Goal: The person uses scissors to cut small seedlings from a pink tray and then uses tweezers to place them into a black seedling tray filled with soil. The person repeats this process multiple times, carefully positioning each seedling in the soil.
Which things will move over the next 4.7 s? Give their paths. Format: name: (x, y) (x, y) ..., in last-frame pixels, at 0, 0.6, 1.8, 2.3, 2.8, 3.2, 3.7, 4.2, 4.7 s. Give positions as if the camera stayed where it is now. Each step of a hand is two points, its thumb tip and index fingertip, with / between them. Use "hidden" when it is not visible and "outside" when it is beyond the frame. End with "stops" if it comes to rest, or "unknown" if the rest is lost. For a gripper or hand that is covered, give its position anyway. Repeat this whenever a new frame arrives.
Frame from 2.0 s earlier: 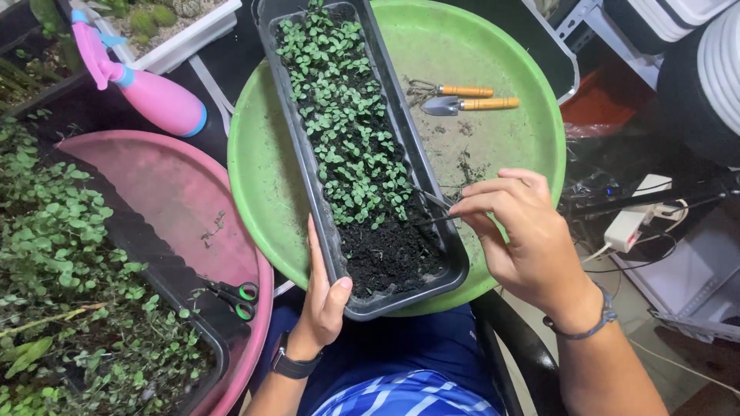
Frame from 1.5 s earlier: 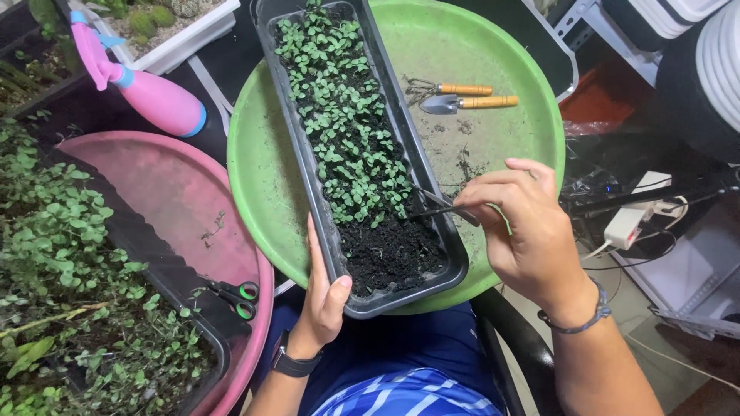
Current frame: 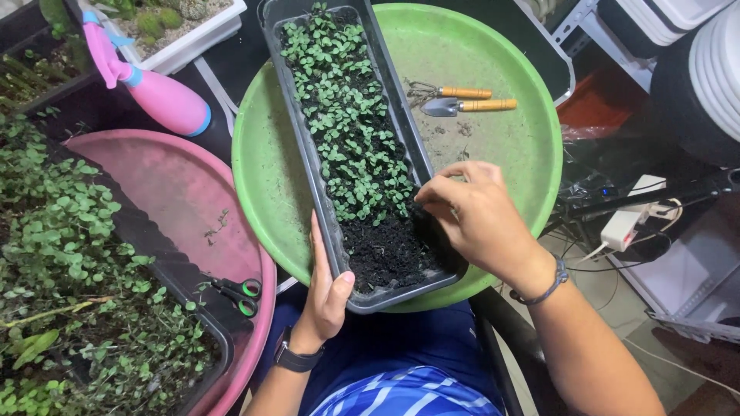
green-handled scissors: (234, 292) (234, 292) (234, 292) (234, 292) (234, 292) (232, 285) (231, 274) (229, 263) (229, 252)
left hand: (349, 272)/(314, 213) (350, 275)/(316, 213) (349, 276)/(316, 213) (337, 274)/(317, 228) outside outside (71, 403)/(75, 370) (75, 290)/(64, 298) (78, 253)/(78, 264)
right hand: (425, 208)/(421, 203) (426, 208)/(422, 205) (439, 213)/(451, 170) (453, 224)/(464, 193) (292, 382)/(280, 365) (265, 309)/(257, 312) (244, 279)/(249, 273) (251, 286)/(255, 261) (249, 289)/(257, 253)

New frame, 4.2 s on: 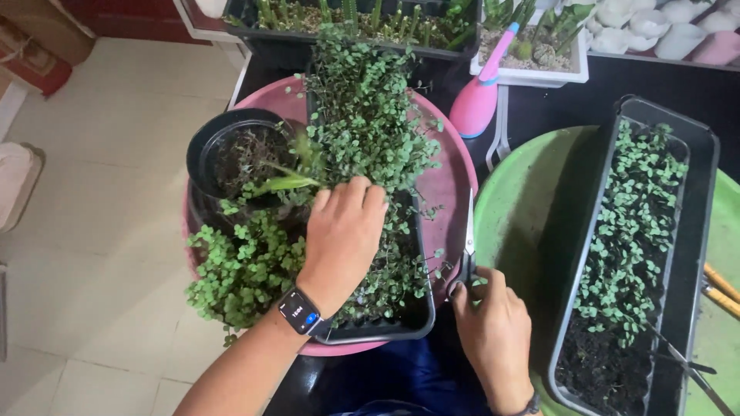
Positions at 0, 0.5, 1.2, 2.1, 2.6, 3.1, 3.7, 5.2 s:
green-handled scissors: (467, 263) (468, 254) (445, 234) (415, 207) (417, 205) (416, 208) (460, 241) (471, 289)
small green seedling cutting: hidden hidden (366, 148) (349, 141) (361, 148) (365, 150) (396, 142) (666, 414)
left hand: (385, 202)/(377, 202) (397, 176)/(397, 186) (384, 153)/(381, 150) (365, 154)/(369, 136) (374, 160)/(380, 135) (373, 160)/(383, 137) (389, 164)/(385, 130) (637, 413)/(689, 385)
right hand: (460, 291)/(477, 275) (453, 290)/(478, 269) (449, 278)/(463, 243) (435, 248)/(439, 212) (438, 246)/(440, 210) (438, 246)/(437, 214) (460, 269)/(473, 258) outside/(714, 411)

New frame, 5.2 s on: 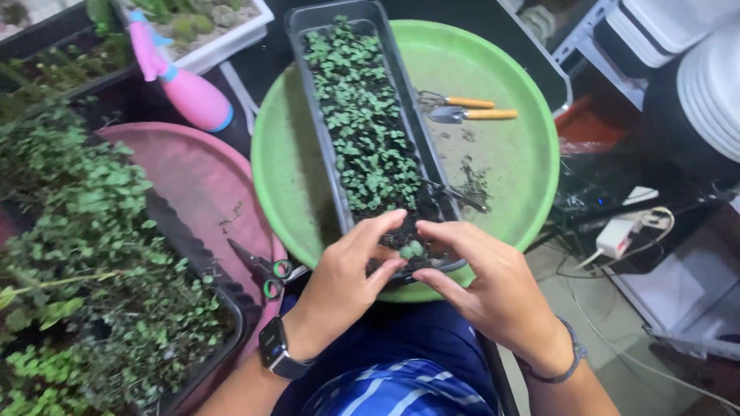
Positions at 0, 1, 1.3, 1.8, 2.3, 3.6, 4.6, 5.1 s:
metal tweezers: (454, 195) (454, 195) (454, 195) (453, 194) (472, 184) (497, 162) (499, 165) (526, 210)
small green seedling cutting: (410, 250) (431, 221) (437, 213) (412, 181) (406, 165) (433, 178) (448, 208) (484, 217)
left hand: (400, 264)/(405, 218) (448, 228)/(448, 219) (423, 215)/(427, 208) (407, 188)/(409, 188) (406, 176)/(403, 175) (424, 184)/(431, 186) (419, 181)/(429, 178) (324, 145)/(324, 153)
right hand: (416, 276)/(419, 227) (467, 228)/(458, 224) (475, 215)/(476, 184) (457, 202)/(456, 190) (490, 183)/(481, 181) (513, 158)/(525, 120) (500, 165)/(530, 144) (526, 206)/(553, 197)

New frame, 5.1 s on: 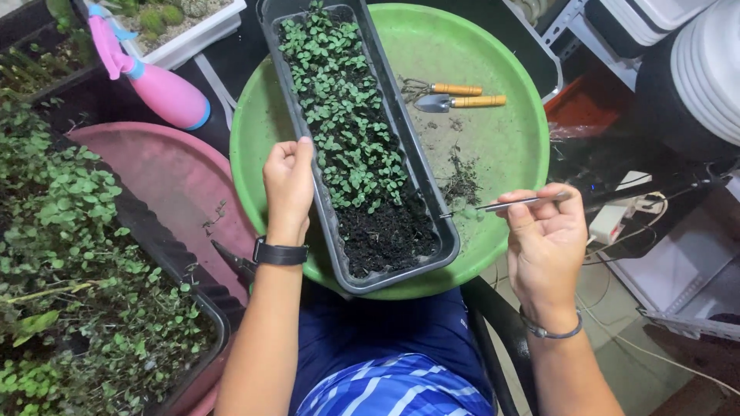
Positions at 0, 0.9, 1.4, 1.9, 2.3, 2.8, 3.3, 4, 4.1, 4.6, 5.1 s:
black rectangular seedling tray: (357, 139) (358, 142) (380, 136) (375, 127) stops
metal tweezers: (515, 205) (513, 192) (517, 234) (515, 243) (505, 236) (475, 221) (466, 216) (440, 206) (440, 205) (457, 213) (451, 211)
thin dark stick with flat blue tip: (443, 216) (443, 216) (443, 216) (446, 192) (444, 174) (403, 134) (407, 135) (414, 134) (416, 134) (423, 140) (422, 141)
small green seedling cutting: (472, 214) (483, 185) (485, 219) (470, 219) (463, 208) (427, 196) stops
left hand: (305, 142)/(306, 150) (308, 161)/(316, 176) (336, 152)/(336, 160) (441, 204)/(457, 186) (450, 163)/(452, 171) (404, 119)/(410, 119) (409, 120)/(415, 118) (419, 118)/(425, 116) (421, 119)/(427, 116) (426, 125)/(433, 123) (427, 128)/(433, 125)
right hand: (515, 201)/(543, 192) (524, 192)/(550, 189) (524, 233)/(554, 239) (525, 244)/(554, 253) (510, 235)/(537, 246) (475, 221)/(493, 227) (465, 218)/(471, 218) (439, 211)/(445, 205) (438, 209)/(444, 204) (460, 221)/(468, 216) (454, 214)/(457, 215)

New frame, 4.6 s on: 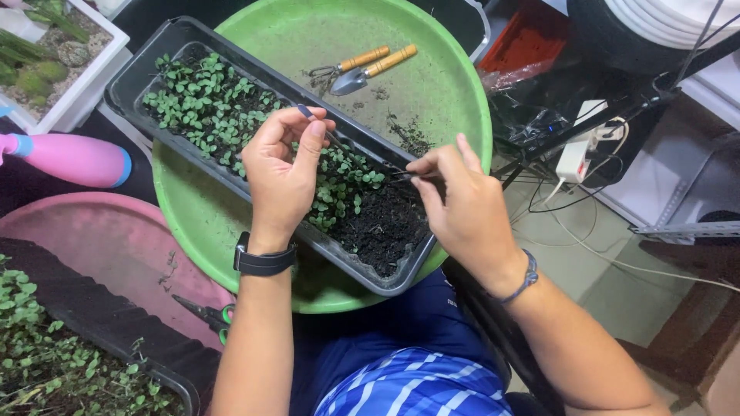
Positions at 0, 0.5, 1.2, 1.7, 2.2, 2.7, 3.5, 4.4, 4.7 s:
metal tweezers: (407, 174) (401, 175) (403, 174) (400, 172) (398, 175) (396, 178) (406, 185) (420, 176) (423, 188)
thin dark stick with flat blue tip: (330, 133) (330, 134) (326, 133) (327, 132) (325, 132) (324, 133) (305, 137) (307, 132) (326, 131)
left hand: (321, 119)/(325, 112) (323, 121)/(328, 114) (319, 120)/(323, 112) (318, 121)/(325, 113) (315, 119)/(321, 114) (315, 120)/(320, 113) (299, 126)/(299, 127) (304, 120)/(305, 122) (321, 119)/(325, 118)
right hand: (415, 179)/(418, 171) (405, 176)/(408, 176) (407, 177)/(411, 174) (405, 172)/(410, 173) (405, 175)/(409, 176) (399, 179)/(402, 177) (414, 190)/(419, 191) (443, 183)/(453, 181) (439, 193)/(436, 186)

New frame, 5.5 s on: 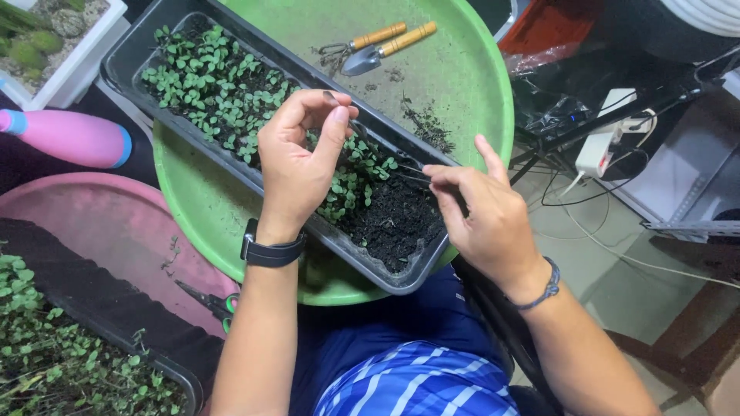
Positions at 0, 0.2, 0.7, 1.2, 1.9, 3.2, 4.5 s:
metal tweezers: (423, 176) (431, 184) (418, 178) (436, 176) (440, 150) stops
thin dark stick with flat blue tip: (353, 121) (351, 122) (351, 123) (347, 126) (335, 131) (446, 202) (446, 173)
left hand: (343, 109)/(346, 106) (342, 110)/(345, 111) (342, 110)/(345, 107) (338, 113)/(342, 112) (328, 114)/(333, 113) (313, 219)/(257, 197) (321, 225)/(273, 197)
right hand: (438, 184)/(435, 184) (451, 190)/(443, 193) (433, 184)/(424, 178) (452, 181)/(449, 168) (455, 148)/(480, 107) (446, 202)/(438, 200) (436, 170)/(430, 173)

